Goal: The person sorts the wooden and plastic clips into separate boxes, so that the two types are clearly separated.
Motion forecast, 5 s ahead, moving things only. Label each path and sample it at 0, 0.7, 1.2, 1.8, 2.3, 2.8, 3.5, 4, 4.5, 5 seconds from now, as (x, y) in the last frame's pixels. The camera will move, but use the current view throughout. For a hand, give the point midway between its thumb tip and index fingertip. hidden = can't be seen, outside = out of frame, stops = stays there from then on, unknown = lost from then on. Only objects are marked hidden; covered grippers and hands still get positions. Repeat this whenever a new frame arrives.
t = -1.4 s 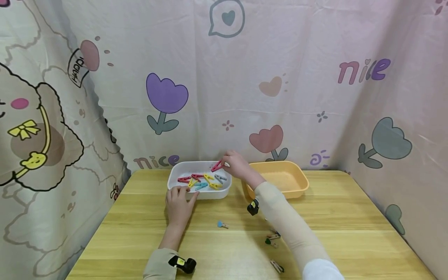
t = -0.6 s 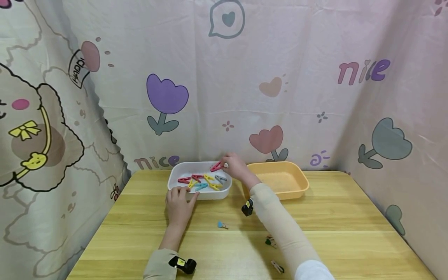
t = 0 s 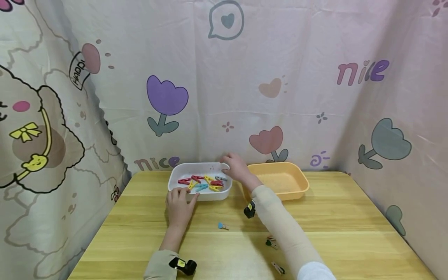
left hand: (188, 196) (188, 195) (188, 195) (188, 196) (188, 195) (188, 195) (188, 195) (188, 194) (203, 199) (217, 218)
right hand: (217, 168) (233, 168) (245, 173) (264, 178) (282, 185) (291, 193) stops

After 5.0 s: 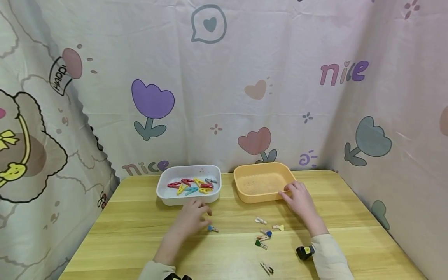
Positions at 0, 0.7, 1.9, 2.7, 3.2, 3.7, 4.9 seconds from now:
wooden clip with light blue heart: (213, 229) (213, 228) (217, 220) (225, 205) (231, 196) (236, 185) (241, 162)
left hand: (206, 221) (208, 231) (213, 223) (221, 209) (226, 199) (232, 187) (236, 165)

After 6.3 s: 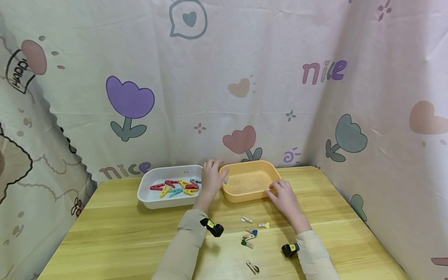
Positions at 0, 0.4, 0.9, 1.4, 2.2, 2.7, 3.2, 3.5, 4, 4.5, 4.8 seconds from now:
wooden clip with white heart: (246, 219) (246, 219) (246, 219) (246, 219) (248, 219) (247, 219) (248, 213) (246, 207) (241, 197) (236, 190) (236, 187)
left hand: (222, 166) (228, 176) (239, 196) (240, 214) (240, 220) (241, 220) (241, 214) (239, 208) (234, 199) (230, 192) (229, 188)

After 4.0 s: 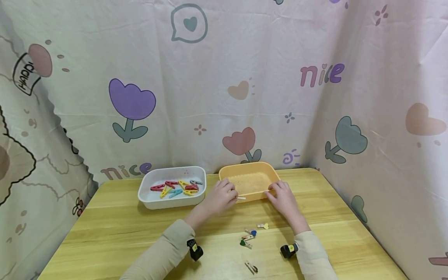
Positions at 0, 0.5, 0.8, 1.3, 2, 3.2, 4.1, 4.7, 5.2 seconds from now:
wooden clip with white heart: (240, 198) (236, 191) (235, 187) (234, 182) (235, 174) (234, 184) stops
left hand: (233, 200) (229, 193) (228, 189) (228, 184) (228, 177) (228, 177) (233, 190) (239, 205) (248, 219)

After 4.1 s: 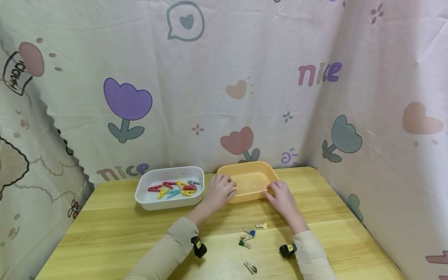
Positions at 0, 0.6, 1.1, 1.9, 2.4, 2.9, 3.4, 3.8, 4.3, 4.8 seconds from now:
wooden clip with yellow heart: (262, 226) (262, 226) (262, 226) (262, 226) (261, 226) (257, 223) (251, 218) (249, 213) (246, 204) (242, 198)
left hand: (231, 189) (238, 205) (247, 218) (255, 227) (254, 226) (248, 223) (243, 218) (240, 214) (237, 206) (234, 200)

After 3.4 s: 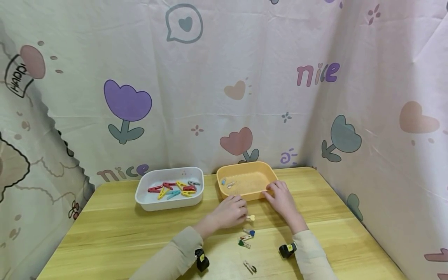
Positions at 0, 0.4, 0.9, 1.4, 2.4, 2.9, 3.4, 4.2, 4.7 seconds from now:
wooden clip with yellow heart: (251, 218) (248, 213) (245, 204) (242, 198) (235, 181) (235, 173) (232, 168) (232, 180) (232, 180)
left hand: (243, 219) (240, 214) (237, 206) (234, 200) (227, 184) (226, 176) (225, 171) stops

